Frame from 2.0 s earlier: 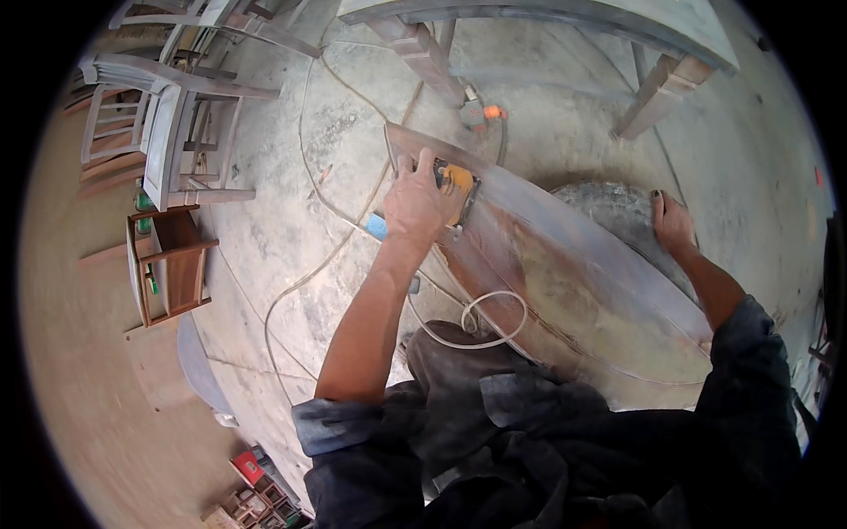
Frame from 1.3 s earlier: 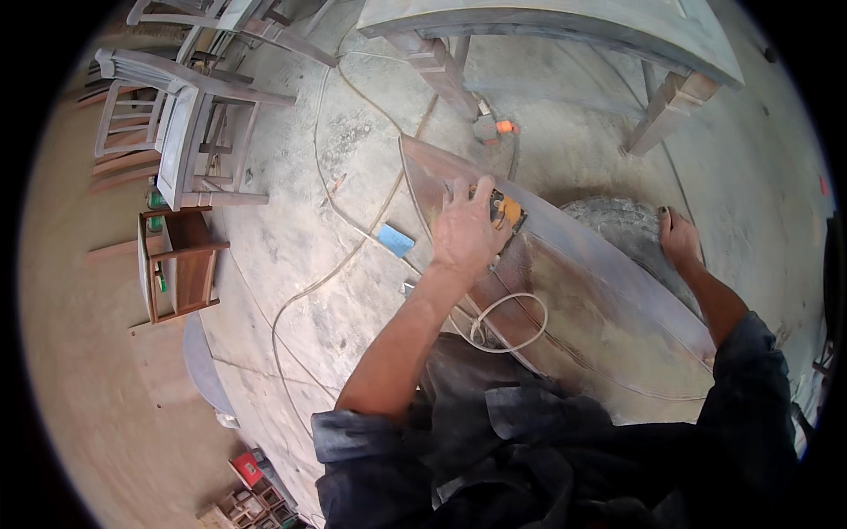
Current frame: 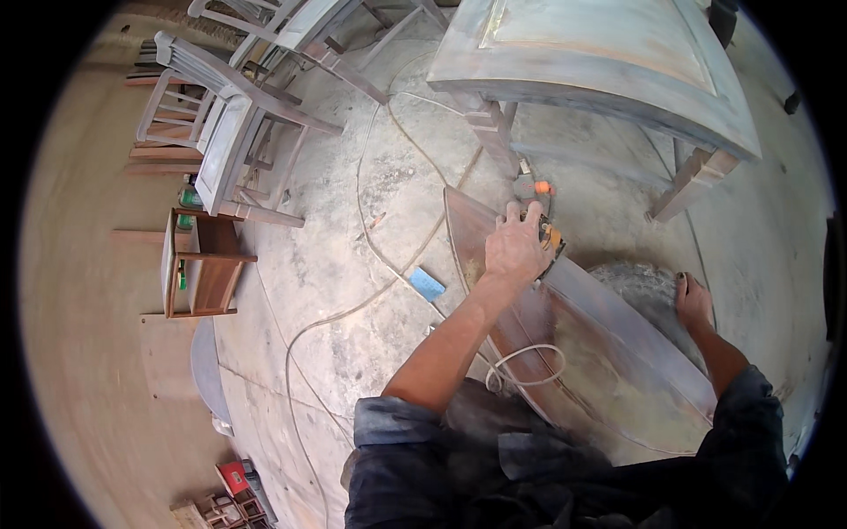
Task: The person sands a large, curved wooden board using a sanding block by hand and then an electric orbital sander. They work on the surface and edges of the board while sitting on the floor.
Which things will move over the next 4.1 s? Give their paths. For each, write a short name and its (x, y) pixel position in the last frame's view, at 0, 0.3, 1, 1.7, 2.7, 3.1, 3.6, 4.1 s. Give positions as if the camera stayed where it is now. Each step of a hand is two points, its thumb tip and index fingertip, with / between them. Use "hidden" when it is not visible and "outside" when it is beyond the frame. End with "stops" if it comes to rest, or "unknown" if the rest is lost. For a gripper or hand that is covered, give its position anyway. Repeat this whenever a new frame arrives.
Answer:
orange electric sander: (545, 243) (476, 208) (484, 227) (532, 254) (605, 305) (535, 230) (455, 175) (459, 171)
left hand: (546, 245)/(531, 208) (482, 203)/(459, 174) (486, 223)/(467, 191) (540, 255)/(511, 223) (508, 305)/(472, 308) (528, 311)/(501, 307) (532, 316)/(500, 308) (532, 318)/(499, 311)
right hand: (682, 276)/(682, 277) (682, 278)/(681, 277) (684, 276)/(683, 277) (680, 273)/(679, 271) (615, 309)/(614, 262) (528, 223)/(531, 187) (441, 170)/(442, 136) (441, 162)/(442, 130)

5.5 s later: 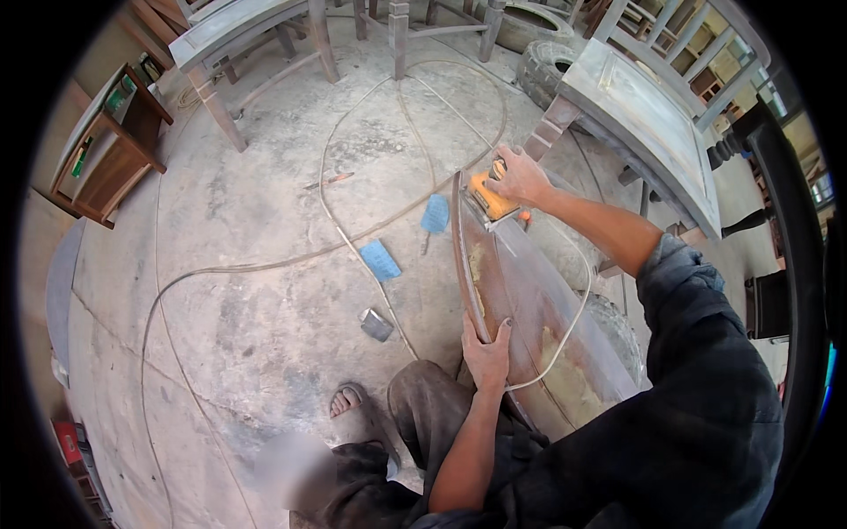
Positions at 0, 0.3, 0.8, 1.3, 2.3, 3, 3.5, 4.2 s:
orange electric sander: (492, 194) (476, 170) (475, 206) (474, 205) (476, 261) (466, 212) (480, 269) (480, 255)
left hand: (507, 323)/(465, 312) (510, 323)/(467, 311) (504, 324)/(465, 312) (506, 321)/(466, 311) (506, 323)/(463, 313) (507, 323)/(469, 309) (466, 319)/(474, 315) (450, 330)/(473, 319)
right hand: (488, 183)/(496, 157) (469, 157)/(479, 131) (469, 196)/(479, 163) (468, 194)/(477, 160) (477, 258)/(483, 220) (462, 200)/(471, 165) (479, 268)/(488, 230) (479, 250)/(488, 217)

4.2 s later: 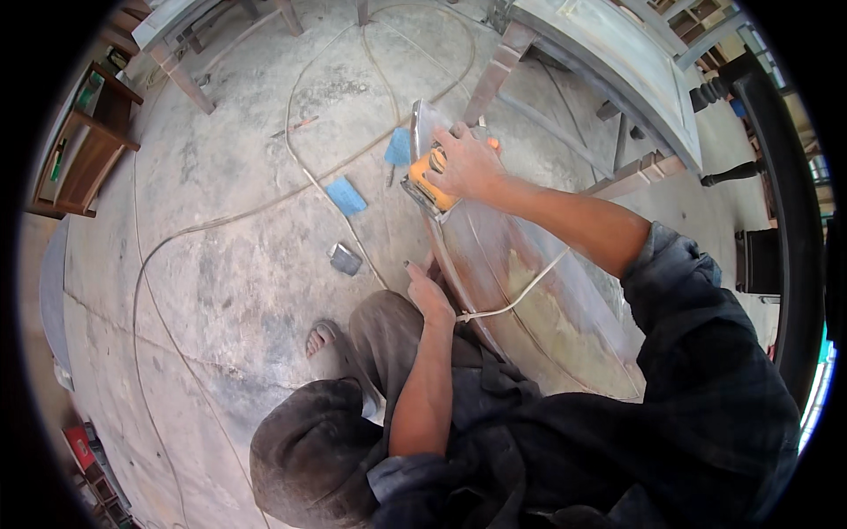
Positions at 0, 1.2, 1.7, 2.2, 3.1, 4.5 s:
orange electric sander: (433, 180) (461, 260) (469, 256) (449, 168) (481, 292) (488, 295)
white power cord: (471, 316) (469, 376) (454, 395) (457, 379) (460, 388) (467, 419)
left hand: (410, 260)/(434, 248) (458, 374)/(455, 372) (444, 404)/(430, 398) (456, 404)/(441, 393) (460, 417)/(444, 405) (456, 415)/(434, 418)
right hand: (430, 175)/(438, 142) (463, 259)/(460, 223) (472, 256)/(473, 227) (439, 155)/(445, 127) (490, 305)/(483, 272) (497, 308)/(496, 281)

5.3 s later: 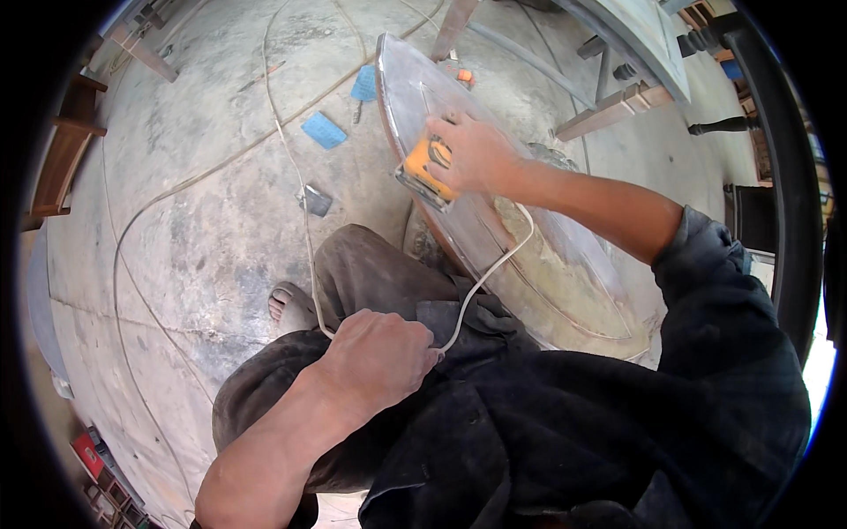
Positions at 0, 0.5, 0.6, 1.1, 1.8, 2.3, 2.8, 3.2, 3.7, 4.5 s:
orange electric sander: (429, 171) (530, 284) (508, 261) (472, 247) (517, 273) (466, 188) (448, 120) (468, 127) (474, 127) (565, 247)
white power cord: (441, 350) (454, 377) (454, 371) (445, 362) (451, 374) (436, 357) (423, 323) (430, 333) (414, 306) (429, 340)
left hand: (433, 354)/(407, 362) (444, 380)/(422, 385) (443, 376)/(418, 381) (436, 364)/(409, 372) (444, 377)/(417, 382) (429, 364)/(403, 370) (420, 351)/(403, 338) (427, 364)/(412, 347) (413, 323)/(396, 314) (425, 348)/(409, 345)
right hand: (435, 169)/(436, 136) (537, 305)/(536, 284) (519, 284)/(517, 261) (482, 262)/(482, 236) (526, 292)/(524, 270) (472, 192)/(466, 159) (452, 118)/(447, 90) (469, 124)/(464, 97) (475, 125)/(473, 99) (574, 262)/(577, 240)

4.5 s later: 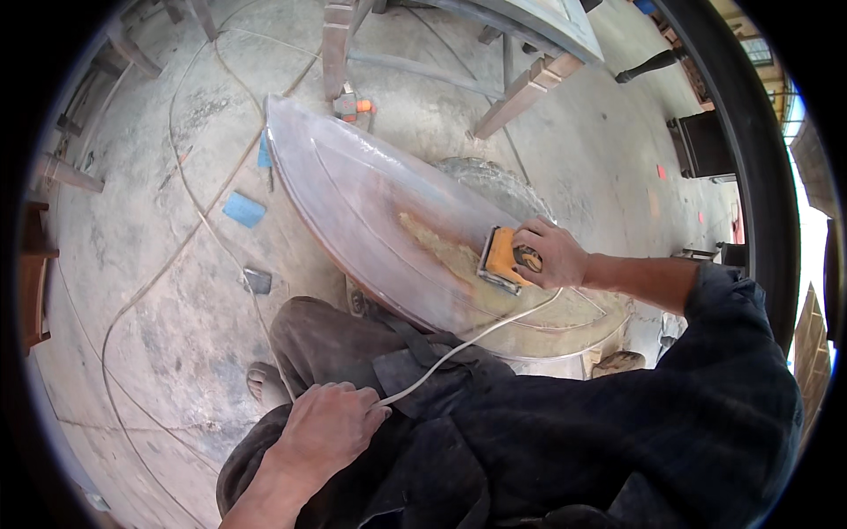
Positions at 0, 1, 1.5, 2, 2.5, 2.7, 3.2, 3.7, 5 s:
orange electric sander: (508, 258) (382, 171) (373, 166) (383, 214) (330, 135) (357, 181) (474, 251) (393, 186) (432, 219)
white power cord: (385, 402) (368, 378) (371, 389) (375, 387) (362, 381) (364, 388) (381, 407) (367, 395) (369, 401)
left hand: (382, 411)/(369, 411) (361, 385)/(346, 393) (368, 396)/(351, 405) (368, 394)/(350, 405) (358, 391)/(344, 401) (353, 392)/(340, 403) (369, 410)/(353, 421) (353, 398)/(342, 410) (354, 413)/(343, 422)
right hand: (522, 270)/(518, 247) (378, 155)/(380, 130) (369, 150)/(371, 126) (382, 203)/(380, 174) (317, 122)/(320, 96) (353, 167)/(354, 140) (478, 254)/(478, 229) (396, 177)/(399, 148) (428, 214)/(432, 187)

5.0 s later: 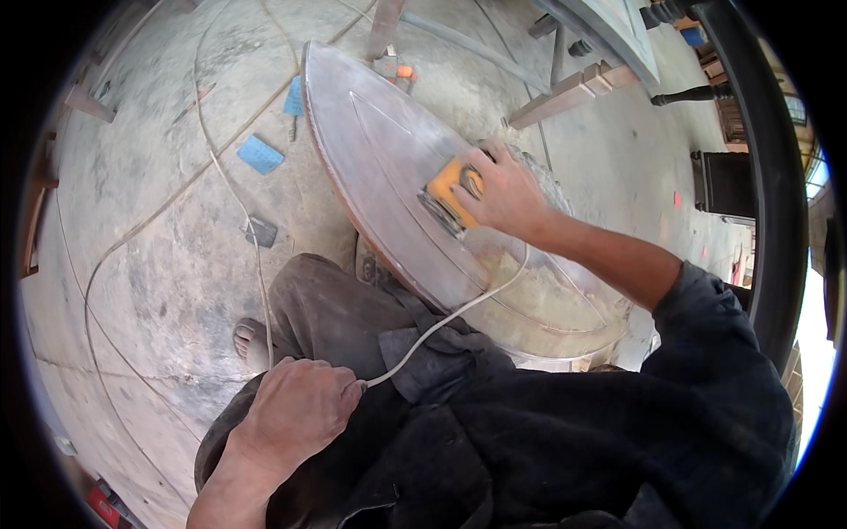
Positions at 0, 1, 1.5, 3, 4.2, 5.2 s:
orange electric sander: (453, 194) (397, 163) (475, 238) (460, 245) (419, 182) (360, 92)
white power cord: (367, 384) (359, 384) (370, 406) (356, 399) (364, 407) (359, 384)
left hand: (349, 396)/(334, 405) (347, 390)/(330, 402) (357, 413)/(342, 422) (342, 404)/(329, 423) (355, 411)/(340, 424) (348, 391)/(334, 405)
right hand: (449, 188)/(458, 161) (403, 158)/(411, 127) (481, 243)/(488, 218) (466, 254)/(473, 228) (431, 189)/(421, 163) (356, 81)/(346, 63)

